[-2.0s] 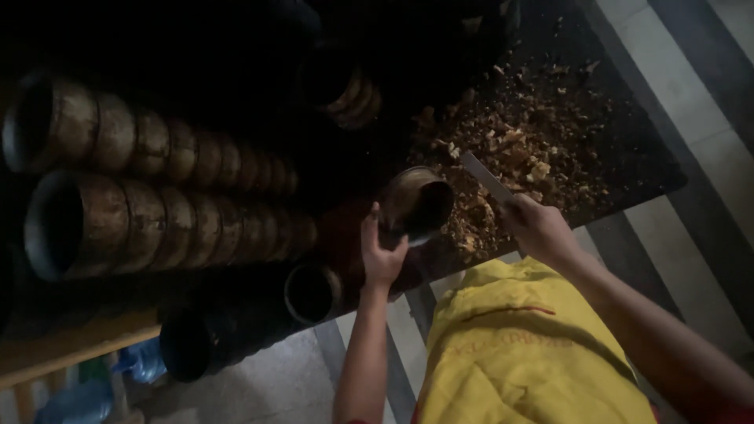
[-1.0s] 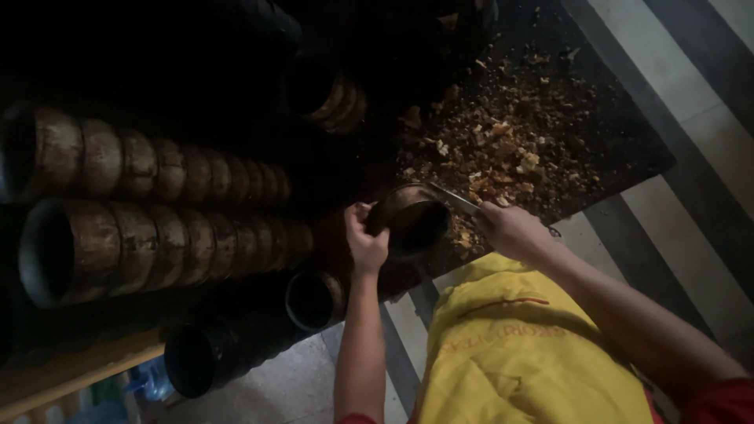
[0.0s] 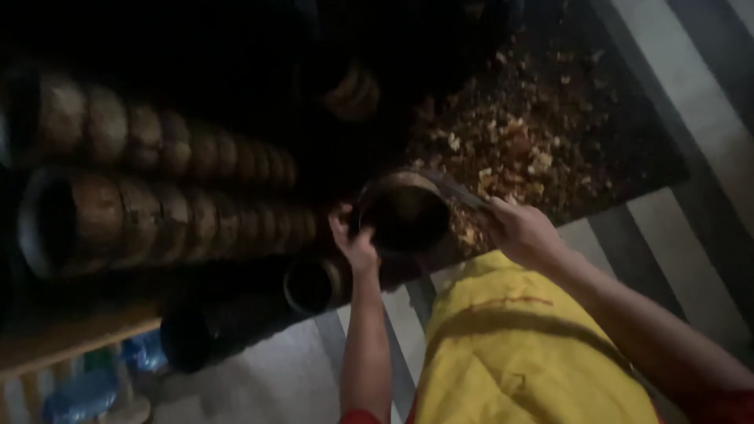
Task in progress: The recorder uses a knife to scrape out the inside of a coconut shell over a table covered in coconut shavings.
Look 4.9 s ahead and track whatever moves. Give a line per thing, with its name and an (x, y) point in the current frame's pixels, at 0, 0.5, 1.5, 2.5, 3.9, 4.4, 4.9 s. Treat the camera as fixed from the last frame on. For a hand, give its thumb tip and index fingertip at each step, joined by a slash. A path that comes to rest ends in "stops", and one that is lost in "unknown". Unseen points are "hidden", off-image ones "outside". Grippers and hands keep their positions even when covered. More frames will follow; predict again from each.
flat-bladed metal knife: (469, 199) (460, 201) (499, 191) (458, 226) hidden hidden (625, 231)
round tarnished bowl-shaped tin: (404, 213) (408, 219) (403, 206) (390, 198) (314, 294) stops
round tarnished bowl-shaped tin: (328, 73) (328, 73) (328, 73) (328, 73) hidden (332, 66) (388, 130)
left hand: (368, 224)/(356, 217) (371, 226)/(360, 217) (403, 206)/(392, 192) (384, 210)/(386, 197) (451, 324)/(449, 317) (348, 113)/(349, 111) (392, 144)/(358, 134)
right hand: (482, 221)/(488, 220) (479, 220)/(488, 218) (494, 208)/(489, 211) (477, 227)/(474, 233) unknown

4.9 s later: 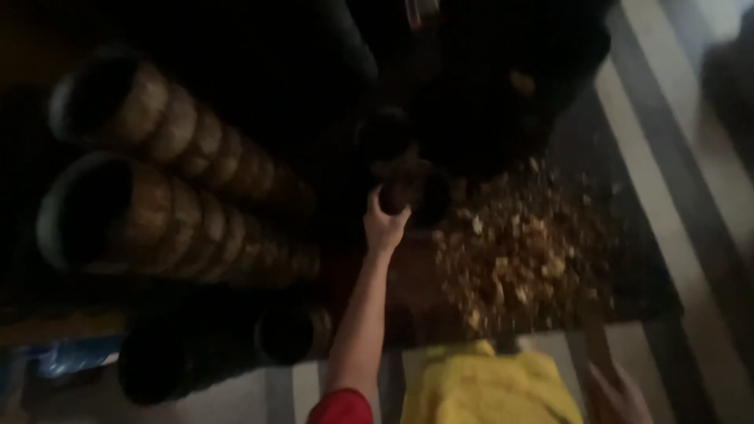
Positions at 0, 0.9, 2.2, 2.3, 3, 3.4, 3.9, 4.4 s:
flat-bladed metal knife: (600, 353) (496, 295) (493, 302) (500, 296) (506, 295) (487, 288) (488, 288) (485, 300)
round tarnished bowl-shaped tin: (415, 194) (465, 304) (468, 305) (466, 307) (463, 314) (436, 289) (436, 279) (427, 277)
left hand: (407, 206)/(379, 187) (425, 294)/(417, 260) (438, 302)/(429, 265) (439, 302)/(430, 265) (433, 296)/(422, 259) (381, 277)/(373, 262) (388, 288)/(382, 266) (400, 302)/(379, 288)
right hand: (586, 364)/(581, 360) (516, 326)/(513, 316) (513, 326)/(510, 322) (514, 327)/(511, 321) (516, 319)/(514, 317) (503, 318)/(500, 310) (502, 322)/(497, 313) (491, 328)/(492, 322)

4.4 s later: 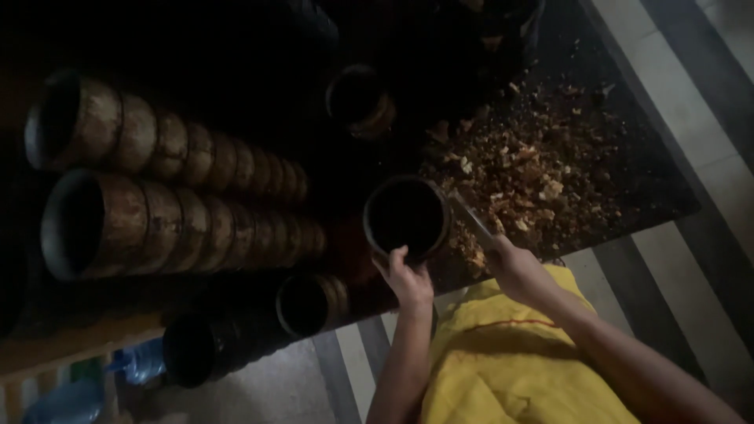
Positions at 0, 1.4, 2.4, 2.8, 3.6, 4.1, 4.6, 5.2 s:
flat-bladed metal knife: (479, 230) (465, 255) (470, 257) (474, 265) (482, 228) (476, 245) (495, 206) (488, 245)
round tarnished bowl-shaped tin: (406, 219) (436, 224) (435, 232) (438, 229) (441, 234) (443, 246) (455, 216) (431, 222)
left hand: (400, 250)/(381, 242) (420, 218)/(414, 191) (424, 225)/(412, 205) (425, 233)/(419, 214) (430, 235)/(419, 213) (431, 236)/(416, 226) (445, 241)/(426, 231) (389, 240)/(388, 234)
right hand: (490, 256)/(492, 250) (478, 257)/(481, 254) (482, 261)/(483, 252) (493, 267)/(489, 259) (493, 265)/(494, 260) (486, 271)/(485, 260) (501, 219)/(495, 223) (493, 255)/(496, 273)

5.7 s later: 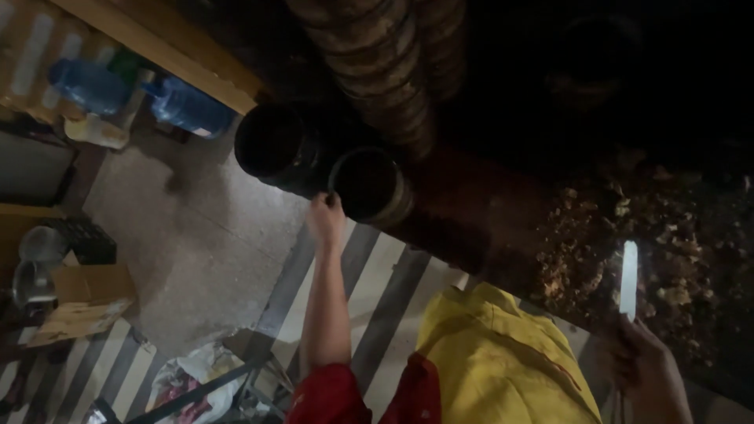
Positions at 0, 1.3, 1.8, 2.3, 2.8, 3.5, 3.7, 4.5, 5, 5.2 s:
flat-bladed metal knife: (629, 292) hidden (523, 252) (512, 253) (513, 248) (525, 244) (529, 237) (619, 240) (688, 253) (670, 265)
round tarnished bowl-shaped tin: (593, 57) (550, 122) (539, 210) (553, 209) (553, 217) (534, 225) (550, 223) (638, 227) (652, 212) (626, 190)
left hand: (336, 193)/(332, 197) (525, 116)/(517, 90) (516, 188)/(525, 170) (519, 193)/(532, 175) (519, 191)/(521, 174) (509, 199)/(512, 177) (512, 198)/(521, 180) (547, 205)/(549, 187) (559, 191)/(552, 175) (524, 160)/(541, 152)

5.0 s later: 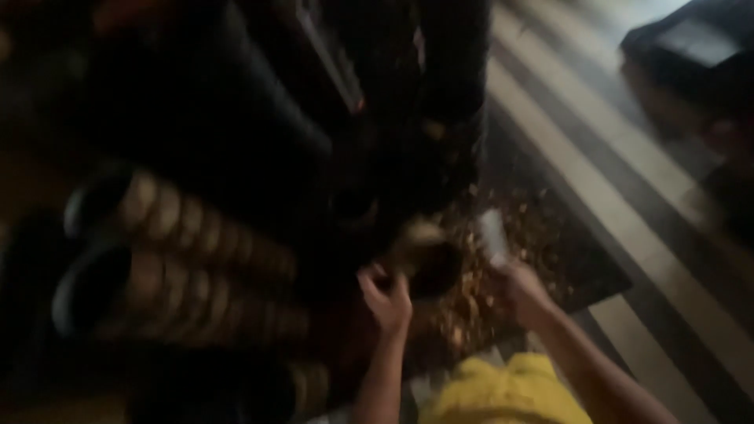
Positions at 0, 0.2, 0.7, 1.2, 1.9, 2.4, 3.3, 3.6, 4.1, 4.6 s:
flat-bladed metal knife: (495, 244) (493, 260) (477, 273) (456, 267) (457, 266) (436, 269) (467, 267) (447, 279) (491, 254) (450, 284)
round tarnished bowl-shaped tin: (423, 259) (411, 255) (405, 262) (401, 262) (401, 271) (395, 278) (383, 263) (380, 264) (399, 273) (377, 265)
left hand: (403, 273)/(390, 269) (369, 274)/(376, 259) (371, 287)/(377, 272) (375, 301)/(375, 290) (369, 305)/(367, 292) (354, 292)/(354, 299) (342, 299)/(350, 278) (347, 299)/(342, 290) (359, 312)/(364, 303) (375, 285)/(376, 272)
right hand: (497, 258)/(490, 264) (496, 276)/(491, 286) (486, 312)/(481, 302) (469, 293)/(465, 286) (474, 292)/(468, 281) (476, 295)/(470, 287) (474, 298)/(466, 283) (465, 305)/(456, 292) (488, 282)/(488, 287) (459, 316)/(452, 322)

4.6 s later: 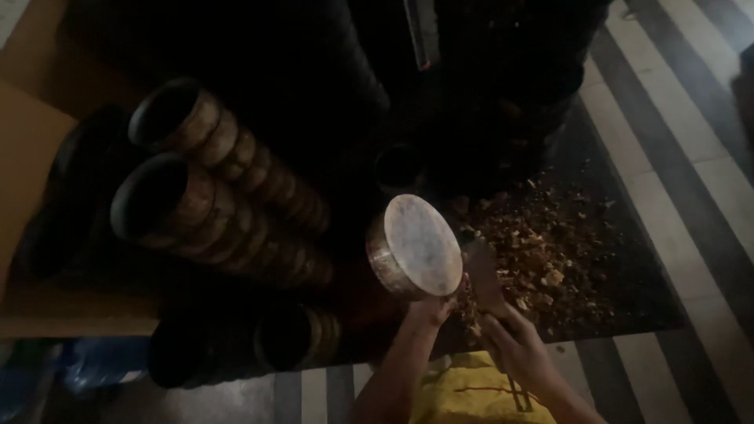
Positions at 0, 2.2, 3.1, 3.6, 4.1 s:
flat-bladed metal knife: (485, 285) hidden (475, 311) (471, 316) (468, 322)
round tarnished bowl-shaped tin: (413, 247) hidden (260, 366) stops
round tarnished bowl-shaped tin: (401, 168) (402, 202) (434, 309) (438, 314) (443, 318)
left hand: (405, 266)/(407, 254) (383, 220)/(379, 212) (423, 315)/(415, 285) (424, 316)/(418, 287) (426, 316)/(424, 285)

